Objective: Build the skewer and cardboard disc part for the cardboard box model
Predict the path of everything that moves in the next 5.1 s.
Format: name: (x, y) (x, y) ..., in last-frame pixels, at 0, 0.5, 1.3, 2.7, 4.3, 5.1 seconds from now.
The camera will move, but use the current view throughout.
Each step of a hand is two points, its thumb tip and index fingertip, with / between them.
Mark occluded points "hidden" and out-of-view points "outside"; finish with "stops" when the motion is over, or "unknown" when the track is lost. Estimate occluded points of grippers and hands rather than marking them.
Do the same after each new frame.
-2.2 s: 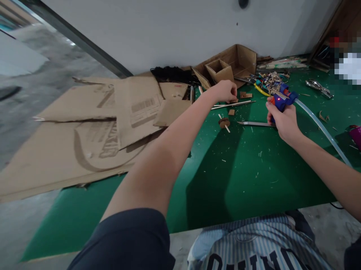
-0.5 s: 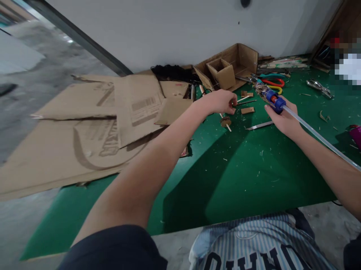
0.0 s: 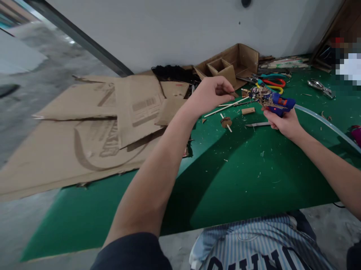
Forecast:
blue hot glue gun: (273, 100) (273, 100) (274, 100) (273, 113) stops
yellow and red scissors: (267, 83) (267, 83) (267, 83) (267, 83) hidden (250, 71)
small square cardboard piece: (234, 94) (233, 94) (233, 90) (233, 92) (235, 94) (216, 73)
left hand: (231, 98)/(232, 93) (232, 98)/(235, 95) (232, 94)/(236, 91) (232, 97)/(233, 96) (233, 98)/(233, 100) (217, 72)/(215, 79)

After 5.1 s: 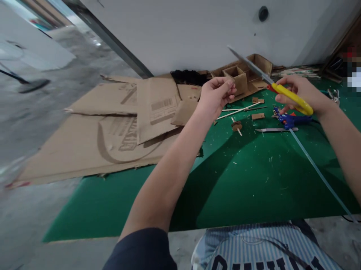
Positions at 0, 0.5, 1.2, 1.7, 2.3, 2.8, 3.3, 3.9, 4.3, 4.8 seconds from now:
yellow and red scissors: (275, 86) (259, 94) (260, 93) (258, 93) (259, 95) (258, 97) (296, 67) (288, 86) (289, 91) (289, 91)
small square cardboard piece: (230, 80) (218, 63) (221, 62) (222, 62) (224, 63) (225, 67) (231, 73) (240, 84) (245, 94) (240, 93)
left hand: (232, 79)/(230, 85) (219, 59)/(214, 67) (229, 66)/(213, 67) (227, 58)/(215, 69) (226, 63)/(216, 69) (231, 64)/(217, 70) (235, 70)/(225, 75) (244, 84)/(235, 85) (244, 97)/(245, 92) (239, 93)/(236, 90)
right hand: (268, 104)/(272, 90) (254, 112)/(255, 105) (254, 112)/(260, 107) (252, 112)/(254, 107) (250, 112)/(255, 107) (249, 111)/(255, 109) (285, 75)/(291, 78) (280, 90)/(294, 84) (293, 110)/(288, 105) (297, 117)/(292, 104)

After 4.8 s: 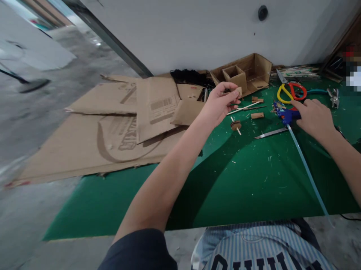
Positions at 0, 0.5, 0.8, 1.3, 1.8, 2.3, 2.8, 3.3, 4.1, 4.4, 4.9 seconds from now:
blue hot glue gun: (287, 115) (282, 124) (278, 125) (277, 125) (277, 125) (274, 129) (274, 129) (276, 127) (274, 129) (278, 124) (292, 106)
small square cardboard piece: (239, 92) (251, 100) (250, 101) (249, 102) (250, 103) (250, 102) (250, 102) (251, 103) (251, 103) (249, 104) (251, 110)
left hand: (239, 92)/(235, 89) (251, 101)/(249, 101) (251, 101)/(248, 100) (248, 103)/(248, 102) (250, 104)/(248, 103) (249, 104)/(248, 103) (250, 103)/(247, 103) (250, 103)/(247, 103) (248, 103)/(247, 103) (246, 102)/(247, 103) (252, 111)/(252, 112)
right hand: (297, 116)/(292, 103) (273, 133)/(274, 124) (275, 133)/(276, 127) (276, 134)/(278, 128) (275, 134)/(281, 128) (274, 136)/(279, 131) (273, 136)/(280, 132) (274, 134)/(284, 130) (274, 135)/(281, 132) (275, 130)/(269, 116) (278, 113)/(281, 111)

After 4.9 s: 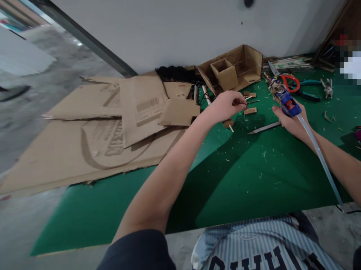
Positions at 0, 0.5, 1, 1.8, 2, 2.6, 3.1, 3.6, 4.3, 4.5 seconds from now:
blue hot glue gun: (285, 98) (284, 99) (282, 99) (281, 100) (282, 99) (289, 90) (289, 90) (289, 92) (285, 95) (281, 99)
right hand: (271, 107)/(274, 105) (270, 107)/(272, 106) (268, 108)/(271, 106) (269, 108)/(271, 106) (268, 108)/(272, 105) (277, 100)/(281, 98) (277, 100)/(280, 98) (276, 101)/(281, 100) (273, 107)/(277, 107) (272, 114)/(273, 110)

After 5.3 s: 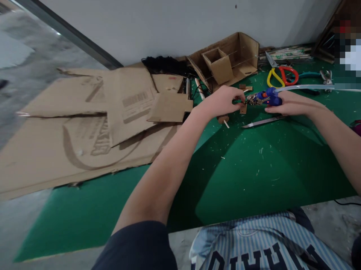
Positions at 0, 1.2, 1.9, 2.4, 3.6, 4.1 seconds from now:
blue hot glue gun: (266, 97) (266, 100) (266, 99) (269, 102) (291, 87) (291, 87)
small square cardboard piece: (242, 103) (242, 105) (242, 104) (242, 104) (240, 75) (242, 78)
small rectangular cardboard strip: (243, 108) (243, 109) (243, 108) (243, 108) (245, 81) (245, 79)
left hand: (240, 105)/(244, 104) (241, 105)/(243, 104) (241, 104)/(243, 103) (241, 104)/(243, 103) (238, 79)/(238, 69) (237, 74)/(239, 73)
right hand: (262, 114)/(271, 110) (263, 116)/(273, 113) (262, 114)/(275, 112) (268, 114)/(269, 110) (252, 98)/(249, 72) (240, 91)/(242, 67)

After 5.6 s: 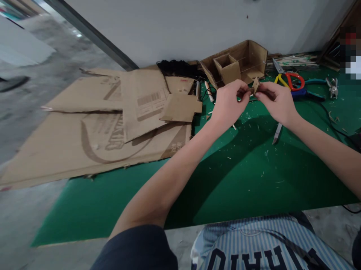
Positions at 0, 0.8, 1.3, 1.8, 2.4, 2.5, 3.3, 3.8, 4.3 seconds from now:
small square cardboard piece: (253, 89) (252, 92) (247, 83) (238, 89) (236, 92) stops
small rectangular cardboard strip: (256, 86) (254, 90) (250, 80) (242, 88) (238, 93) stops
slim metal utility knife: (278, 133) (278, 133) (278, 133) (283, 134) (267, 121) (268, 118) (243, 127) stops
short skewer with cardboard disc: (233, 125) (233, 125) (233, 125) (233, 125) (233, 125) (233, 125) (231, 116) (232, 117) (231, 121)
left hand: (246, 93)/(250, 93) (245, 97)/(246, 99) (239, 87)/(243, 86) (232, 90)/(236, 89) (229, 93)/(234, 91) (228, 92)/(231, 89) (235, 104)/(233, 103) (240, 105)/(239, 105) (241, 106)/(239, 106)
right hand: (253, 94)/(245, 86) (254, 96)/(248, 94) (278, 103)/(264, 100) (283, 125)/(265, 126) (275, 119)/(268, 120) (273, 118)/(266, 118) (254, 126)/(263, 126) (256, 124)/(266, 127) (256, 124)/(268, 127)

